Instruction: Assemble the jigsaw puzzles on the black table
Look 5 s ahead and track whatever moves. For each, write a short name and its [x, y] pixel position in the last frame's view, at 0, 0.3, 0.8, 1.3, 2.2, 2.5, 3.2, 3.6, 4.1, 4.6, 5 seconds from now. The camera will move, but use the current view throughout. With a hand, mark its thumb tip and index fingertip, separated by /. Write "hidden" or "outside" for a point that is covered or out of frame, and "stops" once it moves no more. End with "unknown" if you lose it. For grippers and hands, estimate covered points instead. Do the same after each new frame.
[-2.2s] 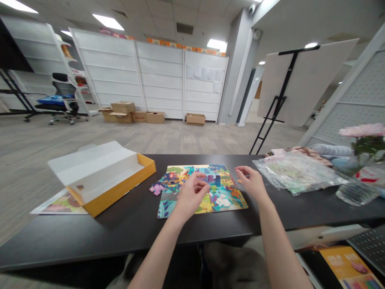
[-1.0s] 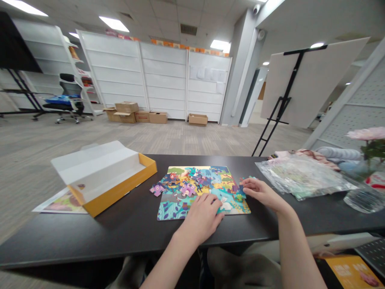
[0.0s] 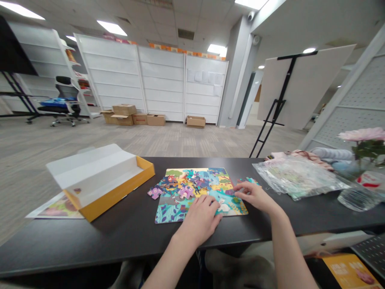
pink flower puzzle piece: [185, 192] [185, 192] [185, 192] [185, 192] [185, 192] [196, 185] [214, 178] [214, 179] [218, 178] stops
left hand: [222, 216]/[221, 211] [222, 215]/[220, 210] [222, 217]/[220, 212] [222, 218]/[219, 213] [187, 195]/[192, 185] [192, 188]/[190, 178] [201, 193]/[198, 183] [201, 192]/[199, 185] [198, 194]/[197, 189] [195, 196]/[196, 193] [195, 197]/[197, 195]
right hand: [237, 193]/[235, 191] [261, 180]/[260, 181] [251, 185]/[254, 184] [251, 185]/[253, 185] [256, 178]/[256, 180] [242, 178]/[241, 177] [215, 175]/[215, 172] [217, 178]/[217, 175] [217, 184]/[218, 176] stops

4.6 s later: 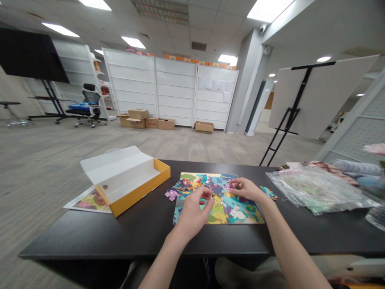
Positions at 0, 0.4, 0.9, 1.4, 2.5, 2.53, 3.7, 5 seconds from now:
pink flower puzzle piece: [171, 194] [171, 194] [171, 194] [171, 194] [174, 193] [174, 193] [216, 196] [237, 185]
left hand: [212, 200]/[213, 198] [213, 201]/[214, 200] [214, 203]/[217, 201] [215, 204]/[217, 201] [172, 188]/[174, 184] [172, 188]/[174, 185] [214, 196]/[213, 189] [199, 194]/[202, 193]
right hand: [231, 190]/[229, 184] [230, 191]/[231, 184] [228, 186]/[229, 180] [227, 186]/[227, 183] [228, 187]/[226, 183] [228, 187]/[226, 183] [218, 199]/[213, 190] [236, 182]/[236, 182]

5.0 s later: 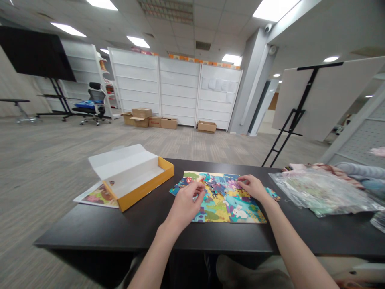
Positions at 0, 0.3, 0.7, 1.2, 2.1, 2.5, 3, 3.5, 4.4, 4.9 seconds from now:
teal puzzle piece with white spot: [207, 177] [207, 177] [207, 177] [207, 177] [207, 177] [207, 177] [207, 177] [208, 178] [218, 201] [220, 201]
left hand: [203, 192]/[206, 191] [203, 193]/[206, 192] [204, 193]/[206, 194] [203, 194]/[207, 195] [203, 196]/[207, 196] [179, 187]/[180, 187] [179, 190]/[179, 188] [182, 191]/[183, 190] [214, 209]/[216, 203] [217, 205]/[219, 204]
right hand: [238, 182]/[238, 182] [238, 182]/[238, 183] [239, 182]/[237, 183] [240, 182]/[236, 182] [242, 184]/[237, 182] [242, 183]/[237, 182] [239, 182]/[238, 180] [210, 182]/[207, 180] [225, 208]/[217, 197] [224, 204]/[220, 201]

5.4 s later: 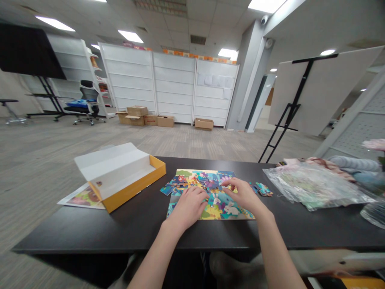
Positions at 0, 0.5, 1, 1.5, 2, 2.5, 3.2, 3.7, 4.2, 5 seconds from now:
dark purple leaf puzzle piece: hidden hidden [205, 178] [212, 187] [216, 209] stops
left hand: [206, 202]/[209, 201] [180, 188]/[183, 184] [174, 189]/[176, 186] [192, 198]/[194, 188] [207, 219]/[214, 205] [214, 223]/[215, 214] [213, 221]/[213, 212] [214, 218]/[214, 213] [209, 218]/[208, 208] [171, 189]/[171, 185]
right hand: [224, 189]/[222, 187] [215, 184]/[215, 180] [200, 179]/[203, 176] [207, 183]/[206, 180] [218, 198]/[217, 196] [227, 197]/[225, 196] [225, 200]/[222, 200] [219, 208]/[219, 208] [224, 201]/[226, 201] [215, 203]/[216, 205]

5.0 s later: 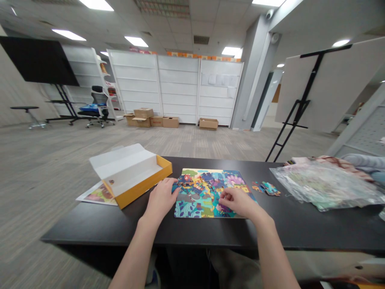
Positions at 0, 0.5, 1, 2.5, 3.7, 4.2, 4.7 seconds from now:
purple and magenta puzzle piece: hidden hidden hidden hidden hidden [189, 184] [172, 186]
blue puzzle piece: hidden hidden [177, 182] [174, 189] stops
red and navy puzzle piece: hidden hidden hidden [169, 188] [168, 188] [160, 194] [160, 194]
left hand: [177, 188]/[177, 183] [184, 183]/[185, 173] [182, 182]/[177, 173] [170, 193]/[169, 190] [164, 188]/[167, 186] [189, 185]/[189, 180] [167, 186]/[169, 181]
right hand: [221, 201]/[222, 203] [224, 194]/[225, 197] [223, 195]/[223, 198] [220, 186]/[221, 176] [216, 181]/[220, 176] [197, 191]/[199, 177] [217, 185]/[219, 177]

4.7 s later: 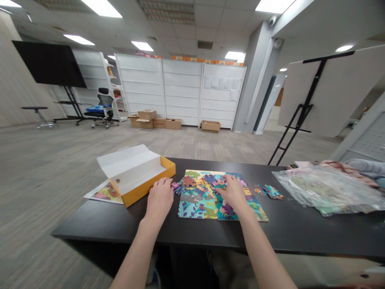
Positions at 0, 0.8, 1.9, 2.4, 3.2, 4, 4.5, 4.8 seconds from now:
left hand: [171, 187]/[173, 181] [223, 218]/[223, 209] [223, 221]/[222, 211] [225, 223]/[222, 212] [222, 223]/[220, 212] [221, 220]/[221, 211] stops
right hand: [219, 187]/[222, 179] [238, 187]/[237, 186] [236, 188]/[236, 188] [237, 188]/[236, 188] [236, 189]/[237, 189] [235, 187]/[237, 188] [234, 188]/[234, 188] [234, 188]/[233, 188]

